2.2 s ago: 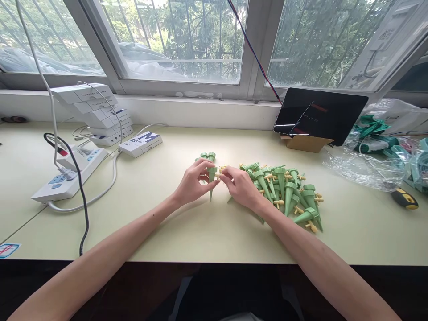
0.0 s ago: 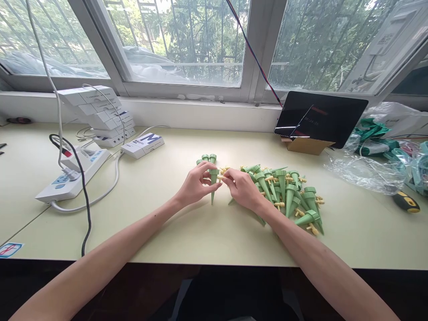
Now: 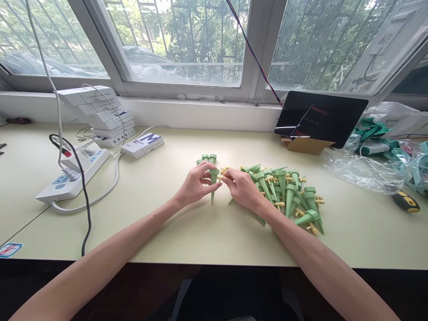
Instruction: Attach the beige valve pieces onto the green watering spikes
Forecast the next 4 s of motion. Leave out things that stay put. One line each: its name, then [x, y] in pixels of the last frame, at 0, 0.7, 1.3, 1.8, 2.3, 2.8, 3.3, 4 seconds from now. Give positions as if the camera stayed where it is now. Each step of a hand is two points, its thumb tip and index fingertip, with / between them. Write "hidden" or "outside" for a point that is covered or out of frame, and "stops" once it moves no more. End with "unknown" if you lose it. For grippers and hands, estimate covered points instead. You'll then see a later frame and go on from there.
green watering spike: [213, 183] [214, 183] [210, 186] [209, 185] [215, 189] [218, 192] [221, 197] [228, 194]
left hand: [222, 183]/[220, 173] [219, 176]/[218, 173] [219, 175]/[220, 175] [219, 172]/[221, 175] [221, 178]/[219, 178] [221, 179]/[221, 181] [221, 179]/[224, 181] [213, 171]/[213, 175]
right hand: [223, 178]/[225, 183] [223, 177]/[225, 184] [220, 176]/[231, 188] [221, 175]/[222, 181] [223, 179]/[222, 181] [222, 185]/[219, 184] [216, 189]/[220, 183] [227, 183]/[226, 184]

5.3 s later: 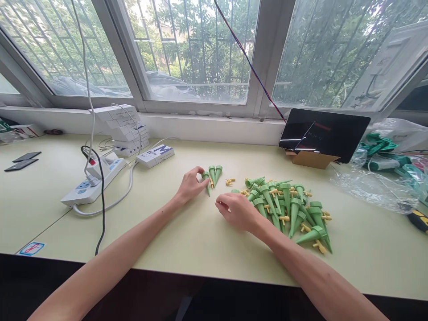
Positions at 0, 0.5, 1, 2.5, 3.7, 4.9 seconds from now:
green watering spike: [206, 182] [205, 183] [203, 185] [217, 191] [221, 204] [223, 209]
left hand: [209, 179]/[206, 174] [207, 179]/[204, 175] [203, 182]/[201, 177] [221, 182]/[216, 182] [226, 194]/[225, 194] [229, 200]/[228, 199]
right hand: [220, 204]/[220, 211] [221, 204]/[221, 211] [221, 204]/[222, 211] [242, 181]/[238, 184] [245, 189]/[241, 192] [242, 186]/[238, 189]

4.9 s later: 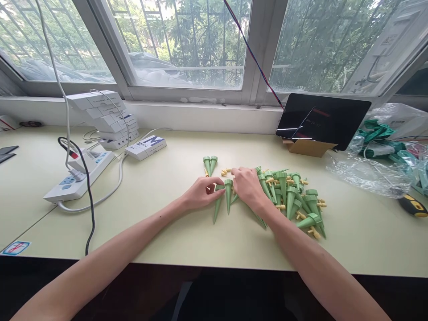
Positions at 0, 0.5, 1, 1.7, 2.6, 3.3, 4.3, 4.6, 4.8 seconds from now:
green watering spike: [218, 201] [220, 202] [218, 196] [216, 185] stops
beige valve piece: [229, 170] [233, 170] [237, 169] [222, 177] [222, 177] [223, 175] [223, 179] stops
left hand: [224, 191]/[223, 191] [227, 193]/[226, 193] [225, 186]/[224, 185] [218, 175]/[217, 174] [219, 176]/[216, 180] [219, 177]/[218, 182] stops
right hand: [237, 177]/[233, 180] [243, 160]/[236, 158] [241, 162]/[233, 163] [225, 175]/[222, 175] [223, 174]/[224, 176] [224, 175]/[224, 178] [223, 178]/[226, 183] stops

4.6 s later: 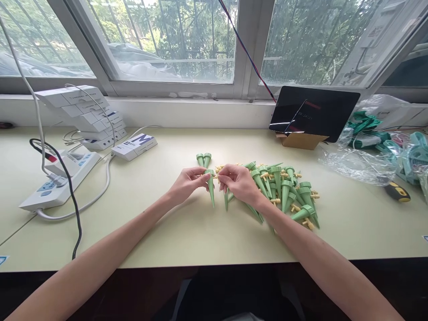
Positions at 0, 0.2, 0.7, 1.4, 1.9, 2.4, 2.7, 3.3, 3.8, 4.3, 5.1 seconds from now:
left hand: [212, 176]/[211, 182] [214, 178]/[214, 181] [213, 175]/[213, 179] [210, 171]/[211, 167] [210, 173]/[209, 175] [212, 176]/[211, 177] stops
right hand: [217, 176]/[219, 181] [217, 177]/[219, 182] [216, 176]/[216, 181] [216, 174]/[219, 184] [218, 175]/[220, 184] [219, 177]/[221, 186] [219, 177]/[224, 187] stops

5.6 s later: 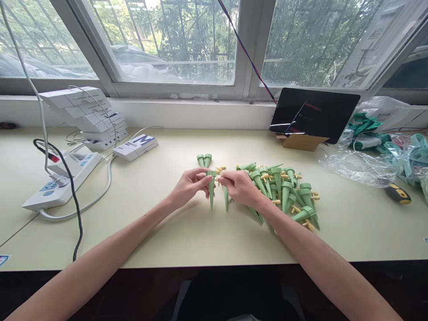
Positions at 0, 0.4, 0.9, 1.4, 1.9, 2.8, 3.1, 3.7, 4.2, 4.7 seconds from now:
right hand: [220, 178]/[230, 188] [219, 178]/[227, 188] [219, 178]/[227, 187] [217, 176]/[220, 185] [218, 177]/[222, 185] [217, 177]/[222, 187] [217, 178]/[222, 186] [215, 178]/[220, 186] [216, 178]/[221, 188] [216, 178]/[223, 188]

